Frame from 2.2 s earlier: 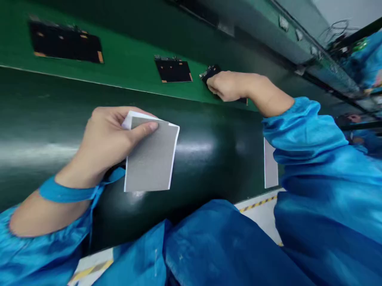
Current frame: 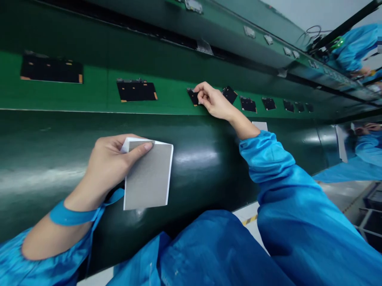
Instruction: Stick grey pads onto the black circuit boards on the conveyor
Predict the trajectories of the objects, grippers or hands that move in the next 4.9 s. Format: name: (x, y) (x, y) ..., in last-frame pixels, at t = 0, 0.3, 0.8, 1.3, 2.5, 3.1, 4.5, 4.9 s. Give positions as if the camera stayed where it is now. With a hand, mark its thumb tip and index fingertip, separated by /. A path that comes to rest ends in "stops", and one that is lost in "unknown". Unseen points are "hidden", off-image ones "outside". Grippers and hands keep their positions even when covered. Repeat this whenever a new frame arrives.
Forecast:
left hand: (154, 145)/(148, 146) (154, 147)/(148, 146) (154, 147)/(148, 146) (153, 147)/(148, 147) (156, 147)/(154, 148) (155, 146)/(150, 145) (151, 143)/(146, 155) (150, 143)/(144, 154)
right hand: (198, 101)/(193, 93) (199, 105)/(195, 96) (207, 106)/(202, 96) (205, 95)/(210, 80) (189, 105)/(186, 107) (197, 107)/(196, 106) (152, 142)/(151, 133) (154, 132)/(157, 125)

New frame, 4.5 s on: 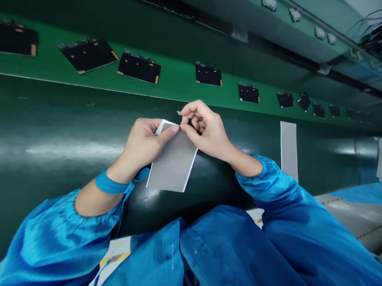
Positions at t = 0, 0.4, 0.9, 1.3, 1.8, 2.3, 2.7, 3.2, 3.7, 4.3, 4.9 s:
small grey pad: (179, 113) (183, 110) (176, 111) (233, 64) (230, 72) hidden hidden hidden hidden hidden hidden
small grey pad: hidden hidden (179, 127) (230, 80) (228, 89) (235, 90) hidden hidden hidden hidden hidden
left hand: (180, 129)/(173, 140) (179, 129)/(171, 139) (179, 125)/(163, 144) (179, 127)/(170, 141) (178, 128)/(170, 140) (178, 128)/(169, 140) (177, 128)/(168, 142) (180, 127)/(171, 141) (179, 128)/(172, 140) (177, 122)/(172, 135) (174, 124)/(169, 137)
right hand: (182, 128)/(182, 119) (184, 119)/(189, 112) (181, 129)/(178, 117) (219, 78)/(229, 70) (225, 88)/(233, 77) (230, 90)/(236, 79) (236, 86)/(251, 69) (198, 89)/(204, 88) (206, 93)/(212, 92) (177, 126)/(178, 130) (180, 118)/(178, 121)

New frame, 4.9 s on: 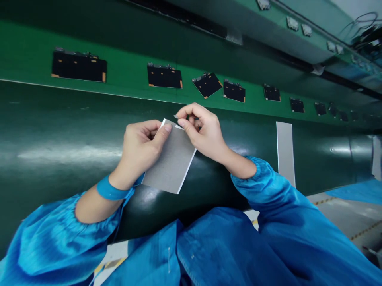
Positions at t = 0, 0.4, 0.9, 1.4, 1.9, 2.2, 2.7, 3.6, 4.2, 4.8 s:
small grey pad: hidden hidden hidden hidden hidden hidden hidden hidden (175, 127) (168, 119)
left hand: (173, 127)/(168, 140) (174, 129)/(170, 141) (174, 130)/(169, 139) (172, 131)/(167, 137) (169, 132)/(161, 135) (171, 131)/(165, 137) (174, 131)/(168, 138) (173, 130)/(169, 138) (174, 132)/(172, 143) (176, 134)/(174, 146)
right hand: (179, 122)/(177, 125) (179, 124)/(170, 118) (220, 96)/(218, 91) (227, 98)/(224, 91) (232, 100)/(230, 94) (234, 98)/(241, 82) (204, 92)/(210, 95) (216, 96)/(228, 91) (180, 123)/(179, 131) (181, 123)/(173, 119)

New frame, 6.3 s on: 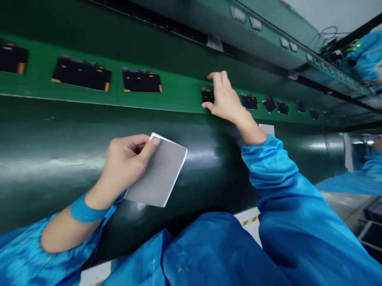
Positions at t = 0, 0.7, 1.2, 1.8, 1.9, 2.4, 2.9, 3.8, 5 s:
sheet of grey pads on white backing: (156, 171) (152, 172) (152, 172) (153, 157) (155, 163) (151, 165) (151, 166) (151, 170) (151, 170)
small grey pad: hidden hidden hidden hidden hidden (173, 136) (168, 127) (175, 79) hidden
left hand: (159, 142)/(158, 151) (159, 140)/(158, 156) (159, 141)/(159, 153) (148, 127)/(147, 140) (164, 137)/(157, 133) (160, 137)/(158, 137) (161, 140)/(158, 140) (162, 142)/(160, 144) (164, 143)/(162, 145)
right hand: (198, 102)/(204, 81) (141, 96)/(149, 93) (155, 97)/(164, 95) (164, 137)/(170, 134) (167, 141)/(171, 139) (175, 138)/(176, 141) (174, 140)/(169, 132) (173, 94)/(176, 84) (174, 83)/(181, 82)

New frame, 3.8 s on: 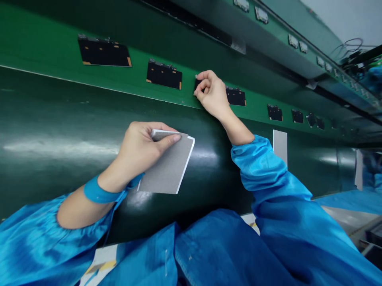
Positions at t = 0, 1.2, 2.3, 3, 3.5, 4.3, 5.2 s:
small grey pad: hidden hidden hidden (184, 131) (174, 122) (198, 71) hidden
right hand: (191, 90)/(196, 81) (194, 79)/(201, 80) (195, 95)/(201, 95) (187, 132)/(190, 137) (185, 124)/(178, 124) (195, 94)/(197, 78) (198, 89)/(205, 72)

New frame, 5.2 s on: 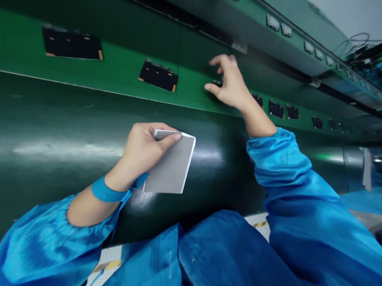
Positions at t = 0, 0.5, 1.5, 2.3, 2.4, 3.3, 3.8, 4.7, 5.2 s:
small grey pad: hidden hidden hidden (178, 127) (182, 125) (165, 54) (164, 59) (185, 67) hidden
left hand: (182, 136)/(179, 138) (181, 136)/(180, 139) (179, 134)/(179, 136) (178, 129)/(169, 140) (178, 130)/(171, 139) (176, 129)/(170, 141) (178, 131)/(173, 142) stops
right hand: (199, 90)/(205, 73) (157, 82)/(158, 84) (181, 88)/(183, 85) (182, 128)/(183, 132) (184, 122)/(188, 128) (165, 86)/(167, 60) (164, 87)/(163, 67) (182, 91)/(184, 74) (191, 92)/(195, 79)

